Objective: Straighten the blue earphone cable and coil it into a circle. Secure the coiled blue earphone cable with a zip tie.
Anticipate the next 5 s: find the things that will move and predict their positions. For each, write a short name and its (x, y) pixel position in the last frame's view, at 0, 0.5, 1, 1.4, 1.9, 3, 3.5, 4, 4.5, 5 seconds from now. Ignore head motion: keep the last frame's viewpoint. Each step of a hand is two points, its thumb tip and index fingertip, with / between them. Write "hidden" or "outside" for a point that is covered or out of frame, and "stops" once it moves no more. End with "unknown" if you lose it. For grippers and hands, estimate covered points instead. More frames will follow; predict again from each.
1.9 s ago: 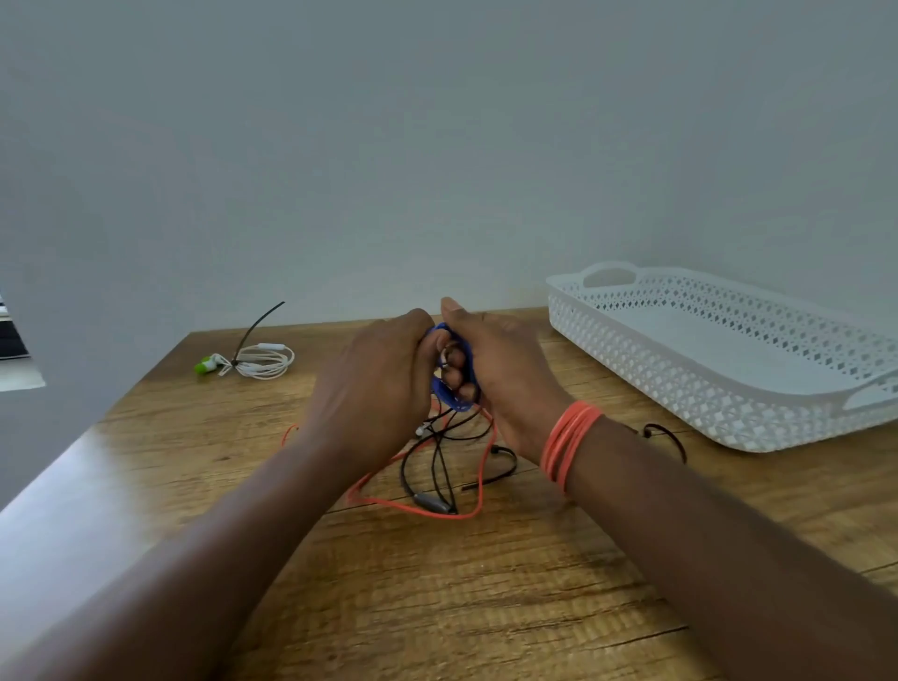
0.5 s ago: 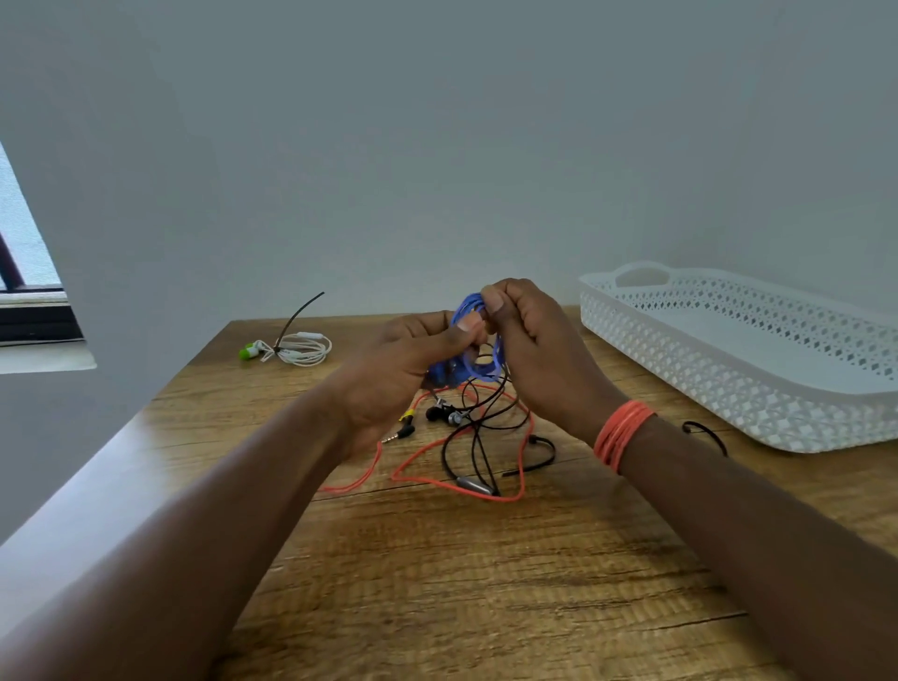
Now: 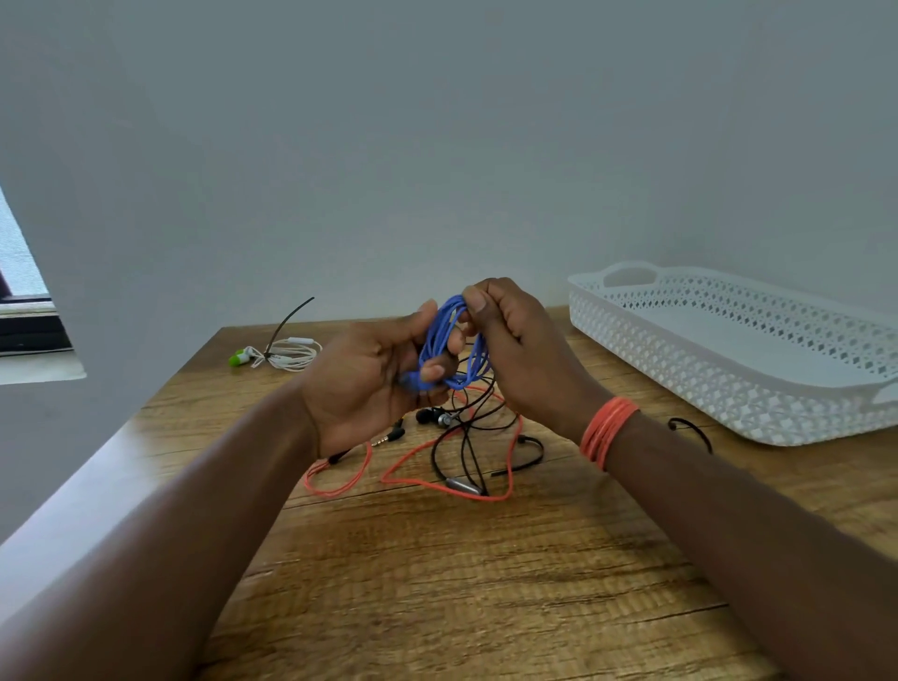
blue earphones: (449, 345) (480, 372) (522, 386) (492, 365) (459, 359) (473, 362) (475, 359) (466, 358) stops
black zip tie: hidden hidden hidden (599, 416) (549, 371) (507, 328) (507, 325) (494, 335) (485, 327) (487, 321)
left hand: (438, 306)/(466, 344) (471, 335)/(464, 381) (508, 352)/(506, 401) (479, 329)/(478, 377) (443, 328)/(453, 367) (458, 338)/(475, 372) (471, 338)/(484, 367) (449, 325)/(484, 348) (445, 359)/(485, 357) (466, 350)/(490, 356)
right hand: (468, 289)/(458, 319) (516, 349)/(519, 352) (673, 429)/(646, 405) (620, 406)/(623, 413) (569, 371)/(566, 380) (507, 348)/(507, 344) (493, 370)/(495, 368) (489, 364)/(481, 376) (483, 360)/(471, 364) (485, 359)/(471, 357)

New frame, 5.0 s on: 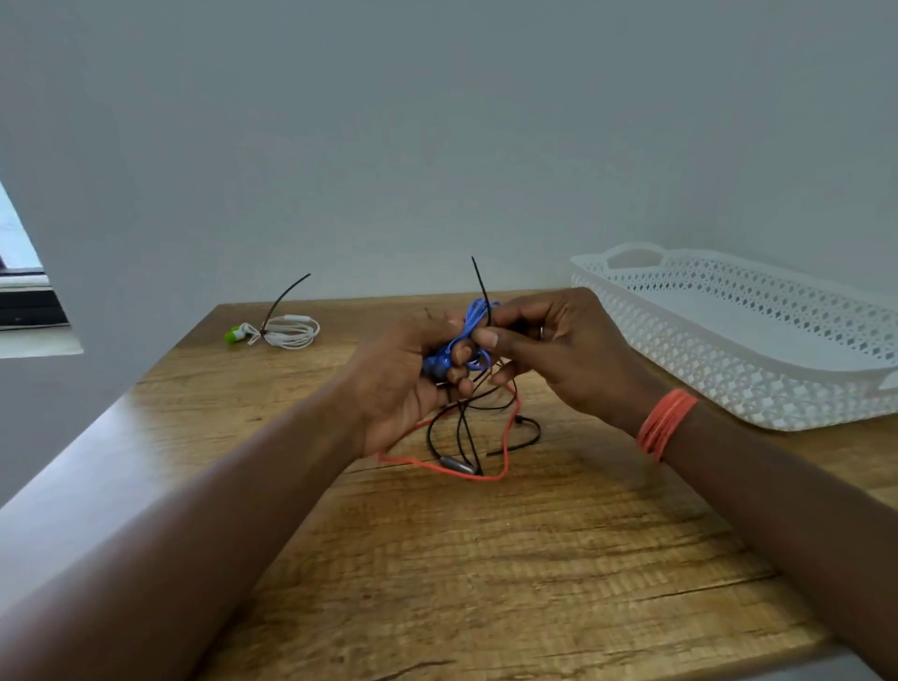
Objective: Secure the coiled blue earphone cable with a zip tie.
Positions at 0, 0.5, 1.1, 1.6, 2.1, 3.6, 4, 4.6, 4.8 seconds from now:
blue earphones: (463, 337) (462, 346) (472, 336) (467, 326) (462, 373) (466, 361) (458, 359) (454, 373) (454, 370)
black zip tie: (485, 299) (485, 303) (491, 302) (488, 296) (475, 316) (484, 296) stops
left hand: (464, 328)/(488, 335) (466, 341)/(490, 339) (472, 337)/(484, 321) (461, 327)/(469, 323) (466, 342)/(474, 350) (467, 327)/(470, 346) (458, 320)/(466, 334) stops
right hand: (483, 338)/(469, 336) (485, 339)/(471, 328) (489, 338)/(475, 324) (484, 324)/(474, 329) (477, 329)/(481, 322) (486, 304)/(484, 318) (492, 301)/(479, 309) (478, 315)/(479, 325) (481, 309)/(483, 319)

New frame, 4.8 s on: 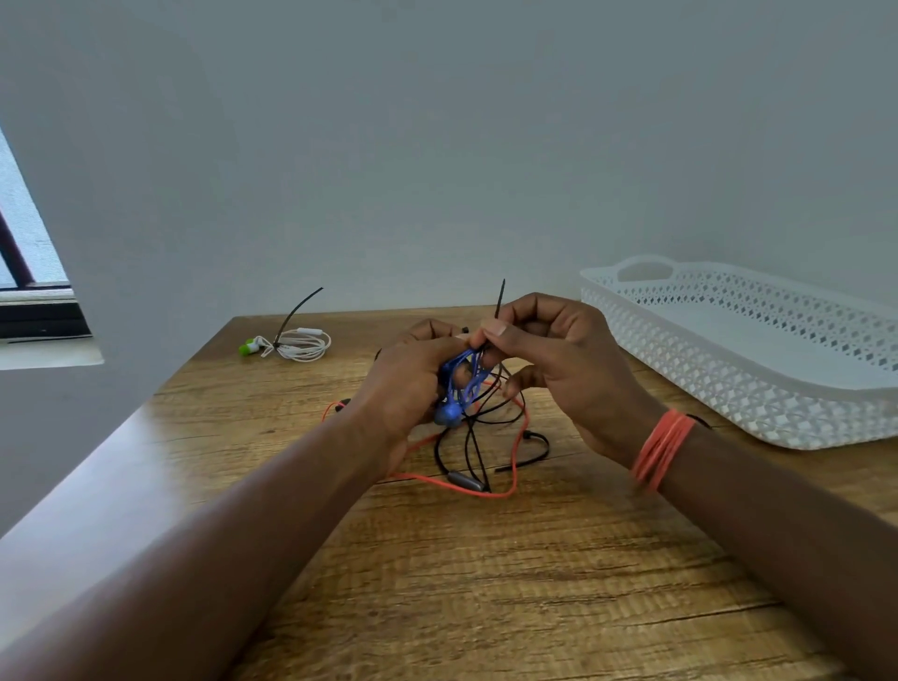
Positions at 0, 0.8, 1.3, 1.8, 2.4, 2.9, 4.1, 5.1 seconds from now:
blue earphones: (462, 385) (465, 383) (463, 383) (464, 379) (445, 354) (470, 368) (503, 400) (466, 351)
black zip tie: (497, 312) (480, 336) (479, 340) (480, 340) (489, 346) (498, 346) (525, 346) (513, 307)
left hand: (465, 337)/(472, 351) (475, 334)/(482, 346) (470, 333)/(476, 351) (467, 331)/(475, 350) (483, 332)/(490, 341) (484, 333)/(499, 340) (532, 358)/(515, 383) (502, 329)/(495, 346)
right hand: (489, 325)/(491, 334) (494, 334)/(478, 343) (492, 334)/(483, 345) (488, 332)/(481, 344) (488, 334)/(487, 345) (495, 333)/(479, 333) (521, 315)/(527, 323) (516, 299)/(487, 338)

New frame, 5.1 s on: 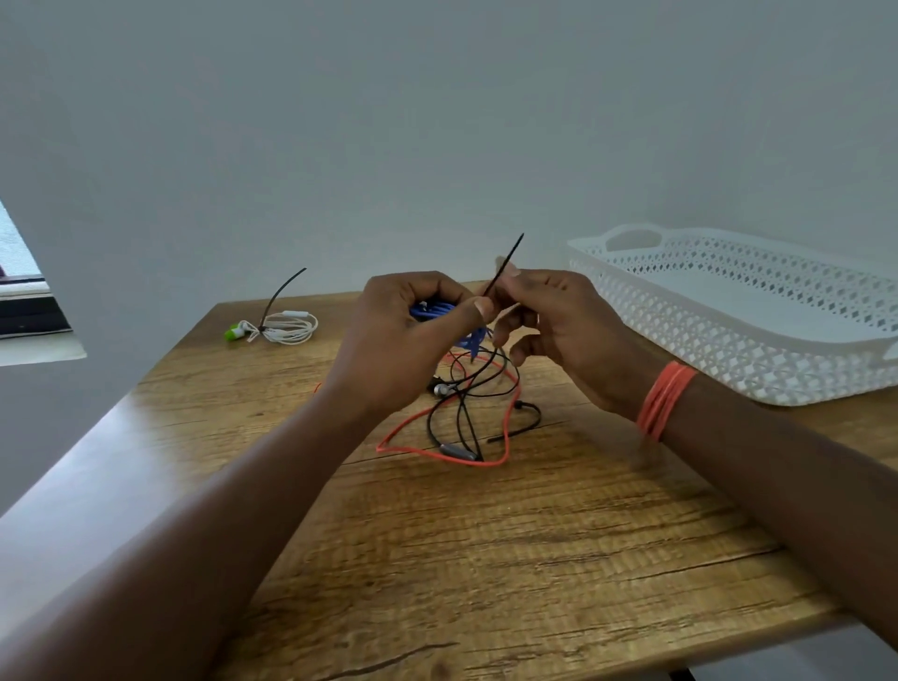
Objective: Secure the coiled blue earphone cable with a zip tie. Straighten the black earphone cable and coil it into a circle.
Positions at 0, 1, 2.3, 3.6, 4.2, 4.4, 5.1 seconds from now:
blue earphones: (452, 320) (474, 342) (383, 267) (345, 317) stops
black zip tie: (498, 274) (490, 277) (357, 236) (344, 294) stops
black earphones: (464, 393) (464, 393) (464, 393) (449, 386) (467, 370) (466, 376) (457, 375)
left hand: (489, 298)/(483, 316) (477, 320)/(472, 329) (355, 259)/(357, 255) (420, 368)/(428, 366) (437, 291)/(452, 272) (433, 300)/(456, 236) (465, 298)/(461, 298)
right hand: (502, 268)/(474, 310) (473, 290)/(480, 304) (470, 331)/(482, 331) (474, 391)/(470, 382) (513, 291)/(499, 272) (486, 313)/(457, 293) (483, 324)/(447, 308)

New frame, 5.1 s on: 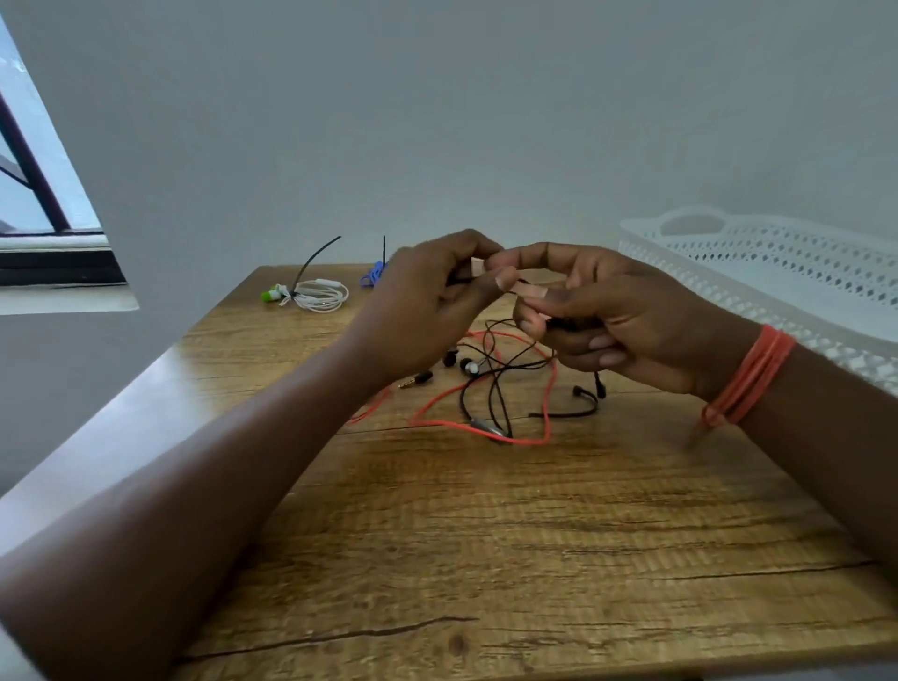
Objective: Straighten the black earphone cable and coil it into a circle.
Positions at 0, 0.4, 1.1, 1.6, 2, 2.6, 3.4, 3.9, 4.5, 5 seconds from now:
black earphones: (494, 351) (492, 348) (505, 354) (514, 343) (522, 349) (569, 258) (526, 312) (587, 257) (569, 242) (587, 240)
left hand: (508, 272)/(504, 272) (435, 245)/(430, 254) (526, 246)/(483, 262) (515, 282)/(531, 304) (556, 310)/(550, 314) (553, 300)/(559, 298) (501, 260)/(503, 279) (564, 306)/(567, 314) (548, 310)/(541, 314) (577, 326)/(563, 316)
right hand: (525, 300)/(488, 282) (521, 285)/(505, 305) (538, 282)/(526, 315) (554, 240)/(516, 236) (553, 281)/(539, 279) (582, 196)/(541, 196) (537, 249)/(507, 291) (571, 248)/(560, 232) (585, 193)/(536, 200) (566, 240)/(556, 225)

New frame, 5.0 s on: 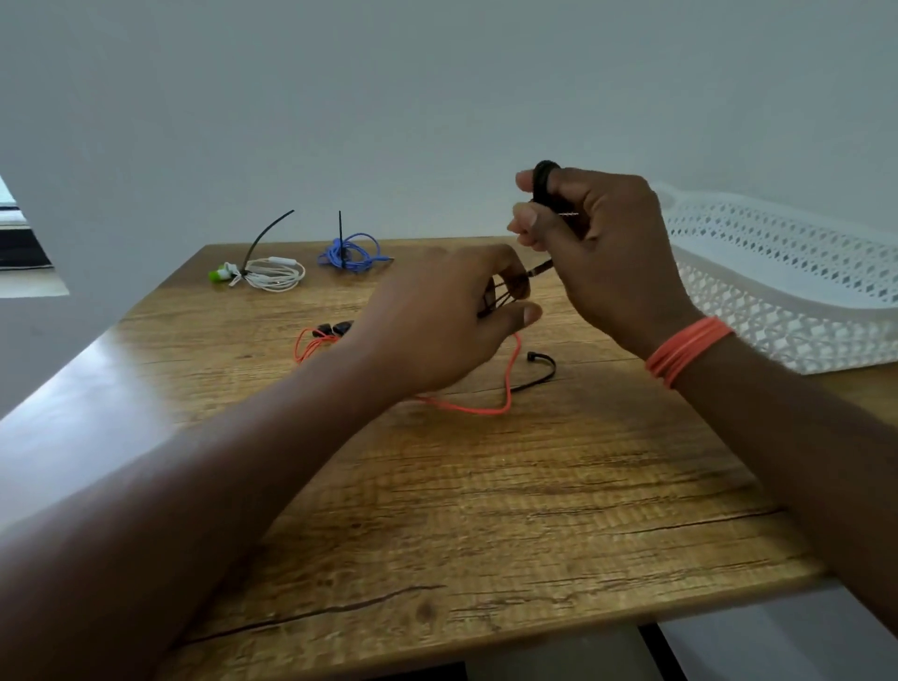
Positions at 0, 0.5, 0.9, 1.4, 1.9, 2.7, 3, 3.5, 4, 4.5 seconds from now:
black earphones: (549, 208) (498, 292) (519, 247) (521, 237) (574, 193) (507, 262) (521, 235) (527, 249) (518, 244) (504, 262)
left hand: (540, 294)/(526, 284) (457, 200)/(451, 220) (386, 228)/(387, 245) (469, 177)/(482, 171) (544, 310)/(551, 323) (487, 198)/(470, 239) (505, 202)/(497, 239) (516, 223)/(491, 253) (505, 206)/(479, 237) (494, 230)/(500, 263)
right hand: (528, 207)/(517, 192) (484, 241)/(492, 300) (526, 180)/(536, 225) (539, 169)/(534, 208) (600, 129)/(553, 130) (506, 202)/(498, 265) (535, 172)/(540, 217) (540, 162)/(576, 238) (524, 172)/(527, 252) (514, 202)/(510, 256)

